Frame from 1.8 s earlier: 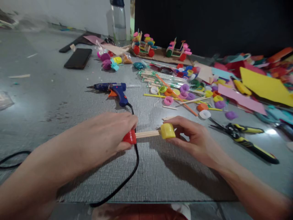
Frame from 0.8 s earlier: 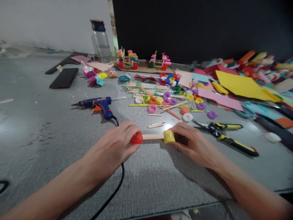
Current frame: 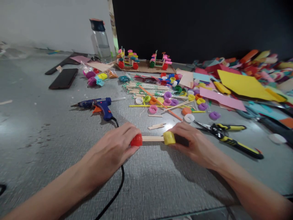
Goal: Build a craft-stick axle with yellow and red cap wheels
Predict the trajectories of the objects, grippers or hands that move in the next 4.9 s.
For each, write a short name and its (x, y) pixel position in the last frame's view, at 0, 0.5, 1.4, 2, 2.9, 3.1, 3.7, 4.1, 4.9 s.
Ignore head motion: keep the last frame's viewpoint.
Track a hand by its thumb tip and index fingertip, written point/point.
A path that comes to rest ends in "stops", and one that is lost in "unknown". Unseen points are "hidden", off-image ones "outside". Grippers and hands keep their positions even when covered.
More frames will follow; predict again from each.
wooden stick axle with red and yellow cap wheels: (153, 139) (153, 138) (154, 137) (154, 138) (159, 139) stops
left hand: (139, 145)/(139, 141) (140, 144)/(139, 142) (141, 143)/(141, 140) (143, 148)/(141, 130) (160, 140)/(158, 140) (159, 140)/(158, 140) (158, 139)/(157, 139) (159, 139)/(158, 142) (160, 140)/(158, 142)
right hand: (170, 142)/(167, 139) (170, 141)/(168, 139) (170, 139)/(167, 135) (172, 140)/(167, 130) (169, 142)/(168, 136) stops

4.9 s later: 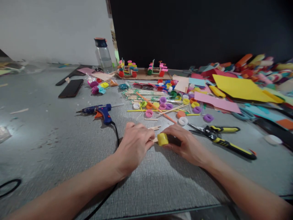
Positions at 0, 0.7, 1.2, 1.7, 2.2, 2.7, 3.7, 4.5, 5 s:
left hand: (154, 141)/(152, 144) (152, 148)/(152, 134) (132, 149)/(128, 148) (133, 149)/(132, 146) (135, 149)/(131, 148) (136, 149)/(132, 149) (137, 147)/(133, 147) (150, 148)/(145, 135) (155, 145)/(150, 150)

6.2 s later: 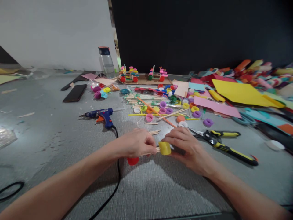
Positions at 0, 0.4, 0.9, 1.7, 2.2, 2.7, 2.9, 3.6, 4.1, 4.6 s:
wooden stick axle with red and yellow cap wheels: (153, 152) (154, 151) (155, 150) (155, 150) (148, 146) (149, 145) (150, 144) (150, 144) stops
left hand: (155, 152)/(150, 157) (156, 152)/(150, 157) (156, 152)/(150, 157) (155, 151)/(150, 156) (143, 156)/(143, 138) (132, 155)/(130, 150) (134, 151)/(131, 149) (135, 150)/(133, 149) stops
right hand: (166, 153)/(161, 144) (166, 151)/(162, 144) (166, 151)/(162, 144) (165, 150)/(161, 145) (163, 149)/(160, 141) (163, 147)/(162, 141) (163, 148)/(162, 143) (165, 147)/(162, 141) stops

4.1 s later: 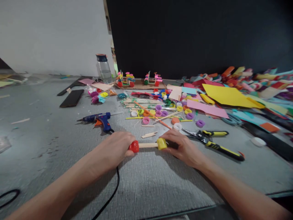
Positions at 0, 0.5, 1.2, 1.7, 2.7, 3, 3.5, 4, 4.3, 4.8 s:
left hand: (134, 152)/(132, 151) (135, 151)/(133, 151) (142, 158)/(141, 140) (152, 149)/(148, 151) (152, 147)/(150, 149) (151, 146)/(149, 149) (151, 147)/(148, 150) (152, 148)/(149, 152) (152, 148)/(149, 151) (152, 146)/(149, 151)

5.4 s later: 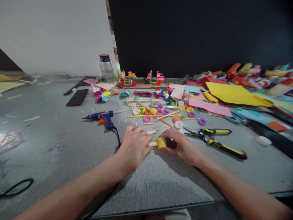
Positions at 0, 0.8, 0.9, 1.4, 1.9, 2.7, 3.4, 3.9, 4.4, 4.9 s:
left hand: (153, 146)/(150, 145) (133, 150)/(130, 149) (133, 150)/(130, 149) (134, 148)/(132, 148) (137, 150)/(134, 148) (137, 149)/(133, 150) stops

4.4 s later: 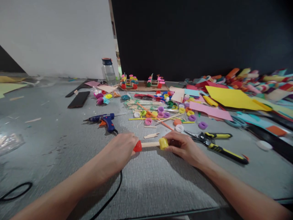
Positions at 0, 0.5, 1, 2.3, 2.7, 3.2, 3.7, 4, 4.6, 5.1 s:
left hand: (138, 150)/(135, 153) (137, 150)/(134, 152) (137, 150)/(135, 152) (135, 150)/(133, 149) (134, 156)/(133, 144) (134, 149)/(131, 148) (135, 151)/(132, 150) stops

